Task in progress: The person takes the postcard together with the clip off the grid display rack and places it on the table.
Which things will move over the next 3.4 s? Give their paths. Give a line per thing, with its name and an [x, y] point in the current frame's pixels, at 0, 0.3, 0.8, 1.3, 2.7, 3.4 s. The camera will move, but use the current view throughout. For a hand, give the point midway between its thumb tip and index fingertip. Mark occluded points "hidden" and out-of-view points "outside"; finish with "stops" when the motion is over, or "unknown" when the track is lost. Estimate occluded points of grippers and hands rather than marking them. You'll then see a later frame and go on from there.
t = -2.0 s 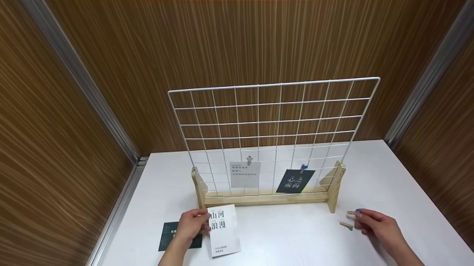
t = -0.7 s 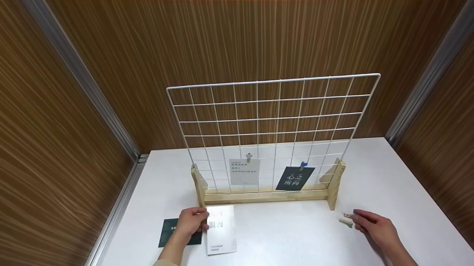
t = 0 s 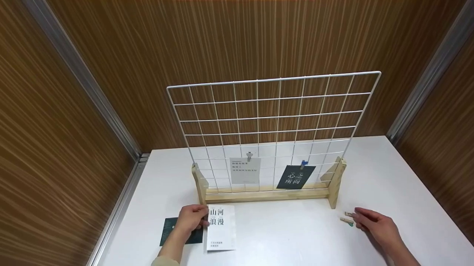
left hand: [212, 206] [210, 207] [211, 205] [214, 193] [239, 162] [242, 163]
right hand: [359, 210] [359, 210] [359, 210] [359, 210] [350, 188] [291, 161]

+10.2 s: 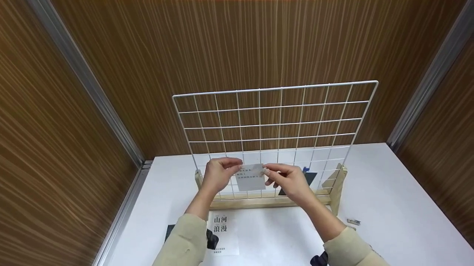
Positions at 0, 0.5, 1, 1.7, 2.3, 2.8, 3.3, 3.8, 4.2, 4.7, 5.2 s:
white postcard with small text lines: [250, 177] [248, 174] [246, 181] [251, 200] [253, 214] [253, 223] [254, 228] [255, 235] [256, 237] stops
wooden clip with white ornament: [263, 171] [274, 178] [287, 184] [315, 191] [340, 194] [349, 198] [357, 202] [359, 206] [360, 208] [355, 207] [355, 212]
left hand: [246, 162] [245, 161] [240, 164] [246, 179] [250, 191] [249, 198] [251, 202] [253, 208] [252, 210] stops
right hand: [268, 169] [280, 176] [294, 182] [321, 190] [344, 192] [353, 195] [360, 199] [361, 203] [362, 207] [358, 205] [360, 210]

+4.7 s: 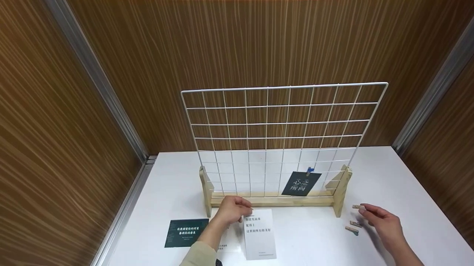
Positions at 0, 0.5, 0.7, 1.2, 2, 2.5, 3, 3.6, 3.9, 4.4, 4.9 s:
wooden clip with white ornament: [358, 207] [358, 212] [357, 213] [357, 214] [357, 215] [356, 215] [356, 215] [357, 219] stops
left hand: [255, 206] [256, 208] [256, 208] [257, 209] [257, 209] [256, 209] [256, 208] [256, 204] [260, 201] [271, 189] [283, 180]
right hand: [361, 206] [363, 211] [363, 212] [362, 213] [361, 213] [361, 213] [361, 212] [362, 211] [363, 211] [366, 205] [352, 185]

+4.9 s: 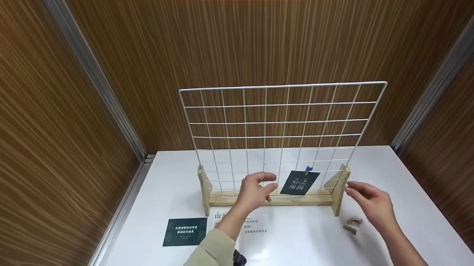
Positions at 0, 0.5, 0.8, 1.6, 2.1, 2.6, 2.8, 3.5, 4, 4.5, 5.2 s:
wooden clip with blue ornament: [308, 170] [308, 170] [308, 170] [309, 170] [308, 171] [308, 170] [308, 170] [308, 171] [308, 171] [310, 169] [319, 172]
left hand: [281, 179] [292, 172] [296, 170] stops
right hand: [350, 184] [323, 170] [316, 168] [311, 168] [312, 168] [311, 167] [311, 167] [312, 168] [313, 168] [315, 166] [325, 170]

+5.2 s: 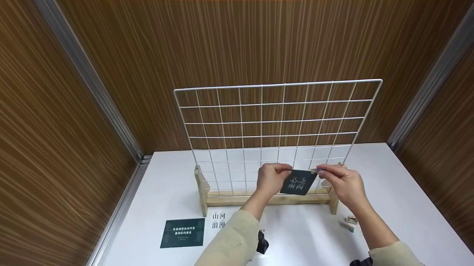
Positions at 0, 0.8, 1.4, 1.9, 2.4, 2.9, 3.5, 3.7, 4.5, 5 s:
dark green postcard with four large characters: [298, 183] [299, 184] [300, 198] [297, 207] [296, 213] [295, 217] [295, 222] [295, 224] [295, 228] [295, 230]
wooden clip with blue ornament: [316, 171] [330, 174] [339, 179] [347, 183] [355, 188] [359, 194] [358, 200] [356, 201] [355, 207] [355, 210]
left hand: [295, 168] [294, 167] [290, 176] [288, 185] [288, 190] [287, 194] [287, 198] [287, 199] [286, 203] [284, 205]
right hand: [322, 168] [336, 171] [344, 176] [353, 180] [361, 186] [364, 192] [363, 198] [361, 199] [360, 204] [360, 207]

